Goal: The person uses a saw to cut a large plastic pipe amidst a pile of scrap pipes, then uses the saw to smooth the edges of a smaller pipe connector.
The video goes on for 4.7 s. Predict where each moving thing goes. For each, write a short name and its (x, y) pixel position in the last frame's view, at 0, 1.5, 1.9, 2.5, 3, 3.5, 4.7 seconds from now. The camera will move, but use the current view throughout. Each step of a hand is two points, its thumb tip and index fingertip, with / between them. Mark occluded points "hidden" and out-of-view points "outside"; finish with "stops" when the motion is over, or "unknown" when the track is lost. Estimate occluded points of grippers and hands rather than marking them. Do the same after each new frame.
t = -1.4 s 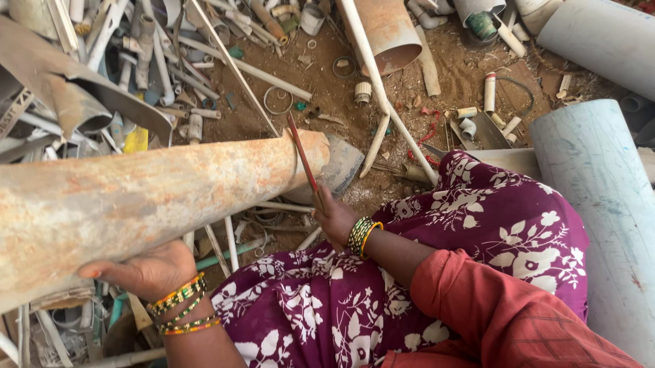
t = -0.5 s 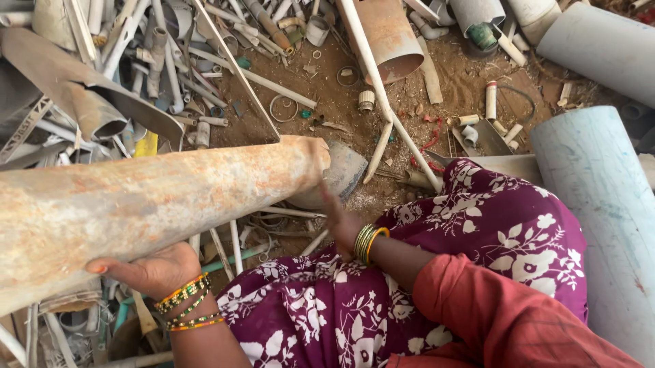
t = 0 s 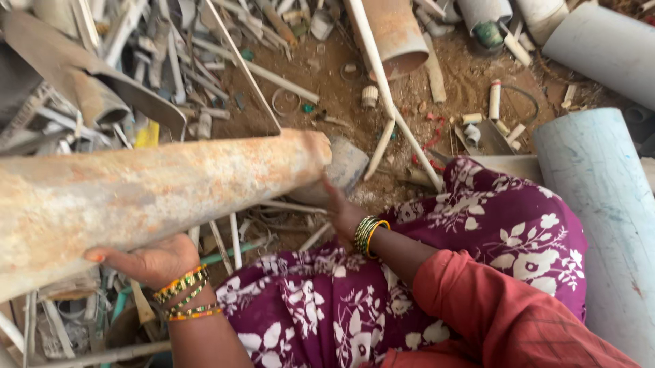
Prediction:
red-bladed hand saw: (322, 176) (327, 191) (317, 187) (307, 179) (325, 176) (315, 166) (302, 162)
right hand: (324, 213)/(328, 187) (326, 230)/(332, 202) (332, 230)/(332, 198) (323, 228)/(324, 195) (332, 219)/(329, 197) (325, 212)/(330, 178) (313, 211)/(314, 173)

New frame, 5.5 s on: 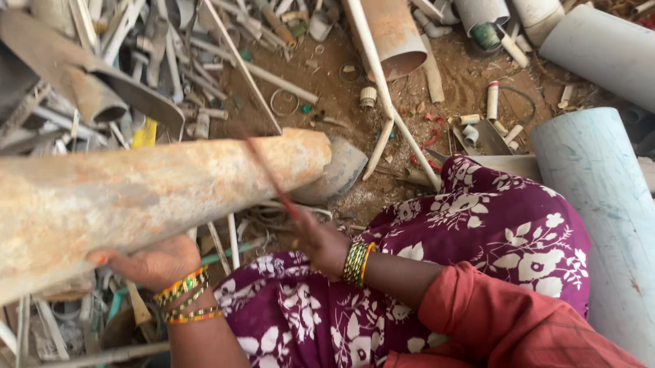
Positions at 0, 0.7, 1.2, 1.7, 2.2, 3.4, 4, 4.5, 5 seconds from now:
red-bladed hand saw: (275, 184) (298, 189) (254, 200) (272, 195) (299, 193) (328, 189) (321, 180) (330, 185) (325, 193)
left hand: (96, 262)/(87, 197) (103, 261)/(88, 200) (95, 254)/(84, 205) (103, 245)/(92, 200) (107, 237)/(98, 194) (95, 251)/(81, 204) stops
right hand: (303, 237)/(295, 208) (311, 250)/(307, 211) (291, 255)/(283, 217) (300, 251)/(296, 212) (309, 251)/(307, 207) (325, 229)/(336, 207) (329, 214)/(333, 193) (330, 220)/(335, 202) (318, 212)/(331, 193)

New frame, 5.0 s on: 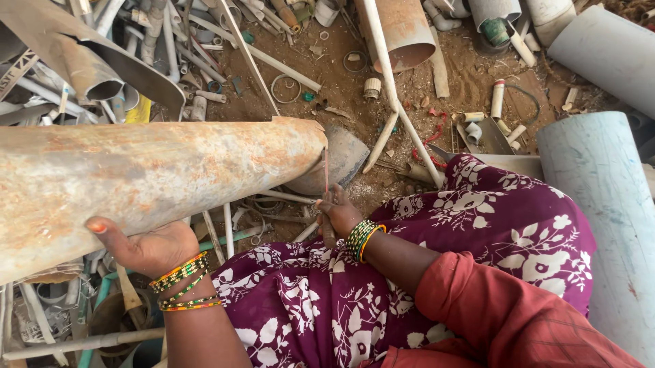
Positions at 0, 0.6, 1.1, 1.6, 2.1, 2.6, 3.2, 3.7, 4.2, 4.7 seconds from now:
red-bladed hand saw: (326, 184) (310, 165) (329, 181) (312, 164) (323, 171) (329, 174) (348, 180) (315, 195) (283, 188) (306, 202)
left hand: (96, 231)/(84, 180) (101, 230)/(92, 182) (102, 229)/(89, 182) (103, 228)/(92, 179) (102, 233)/(92, 183) (98, 230)/(85, 180) (111, 229)/(89, 180) (115, 212)/(102, 188) (149, 192)/(140, 187) (146, 195)/(117, 193)
right hand: (319, 203)/(332, 185) (321, 225)/(328, 187) (327, 216)/(339, 194) (321, 212)/(331, 181) (320, 211)/(329, 179) (323, 210)/(333, 191) (337, 206)/(346, 190) (307, 239)/(309, 203) (298, 253)/(302, 216) (302, 256)/(307, 212)

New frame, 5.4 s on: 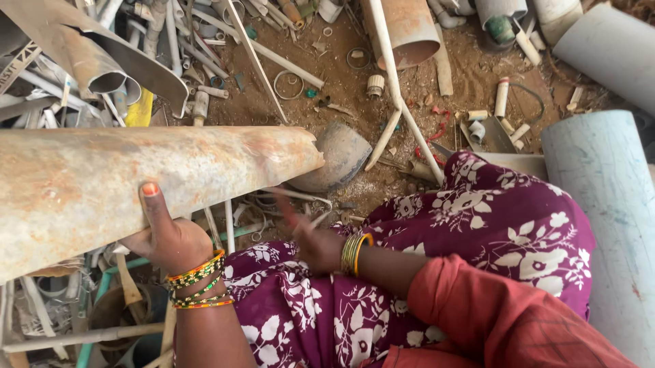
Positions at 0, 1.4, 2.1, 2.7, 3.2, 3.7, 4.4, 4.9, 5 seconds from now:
large rust-stained broken plastic pipe: (154, 178) (155, 165) (160, 168) (158, 157) (156, 163) (154, 169) stops
red-bladed hand saw: (281, 199) (305, 157) (318, 143) (270, 145) (314, 167) (328, 158) (324, 159) (331, 153) (341, 158)
left hand: (154, 187)/(125, 180) (150, 207)/(123, 158) (110, 240)/(97, 165) (112, 236)/(99, 159) (104, 236)/(99, 164) (114, 242)/(105, 163) (116, 239)/(103, 162) (104, 237)/(99, 163) (105, 238)/(96, 166)
right hand: (295, 251)/(289, 225) (313, 208)/(312, 178) (317, 185)/(318, 164) (306, 217)/(303, 200) (311, 212)/(314, 182) (326, 193)/(328, 173) (324, 196)/(330, 171) (330, 193)/(335, 170) (334, 191)/(338, 174)

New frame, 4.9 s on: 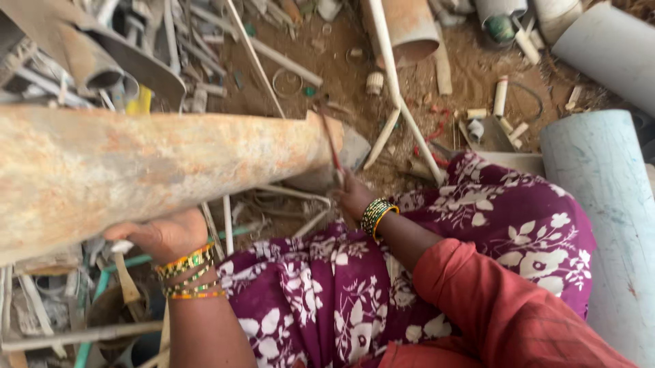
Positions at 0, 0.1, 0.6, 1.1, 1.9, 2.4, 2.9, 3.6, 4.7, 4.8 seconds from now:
large rust-stained broken plastic pipe: (161, 166) (157, 166) (163, 162) (164, 161) (162, 159) (164, 165) (164, 166) (133, 201) (108, 196) (126, 201)
red-bladed hand saw: (333, 151) (342, 157) (325, 155) (326, 166) (324, 173) (329, 178) (311, 184) hidden (361, 128) (366, 113)
left hand: (110, 235)/(103, 163) (111, 235)/(101, 165) (107, 236)/(99, 165) (103, 235)/(97, 169) (103, 233)/(94, 169) (95, 231)/(95, 165) (157, 183)/(127, 173) (164, 190)/(158, 184) outside outside
right hand: (332, 192)/(337, 168) (336, 190)/(340, 172) (328, 200)/(335, 179) (330, 213)/(338, 183) (322, 212)/(334, 195) (317, 221)/(331, 202) (307, 228)/(318, 207) (313, 258)/(310, 241) (378, 154)/(382, 127) (384, 153)/(389, 126)

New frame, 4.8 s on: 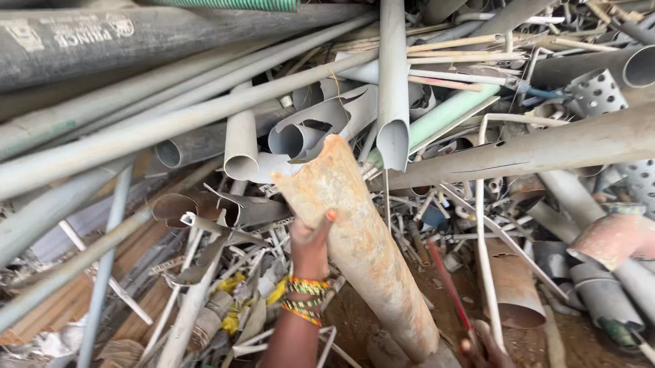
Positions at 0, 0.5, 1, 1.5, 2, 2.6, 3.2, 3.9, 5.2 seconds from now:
large rust-stained broken plastic pipe: (360, 245) (401, 238) (435, 234) (443, 232) (449, 232) (398, 219) (399, 222) (405, 219) (409, 212)
red-bladed hand saw: (452, 291) (434, 200) (446, 207) (494, 190) (519, 145) (425, 269) (399, 278) (416, 206) (486, 174)
left hand: (333, 212)/(328, 201) (356, 171)/(369, 183) (399, 164)/(408, 191) (416, 163)/(418, 193) (432, 145)/(426, 134) (379, 139)/(390, 108) (384, 143)/(401, 117) (384, 148)/(399, 123) (399, 148)/(419, 121)
right hand: (462, 326)/(469, 309) (471, 243)/(473, 219) (512, 234)/(498, 206) (540, 204)/(507, 185) (493, 213)/(514, 177) (437, 307)/(436, 292) (404, 317)/(410, 288) (424, 256)/(432, 226) (502, 203)/(494, 181)

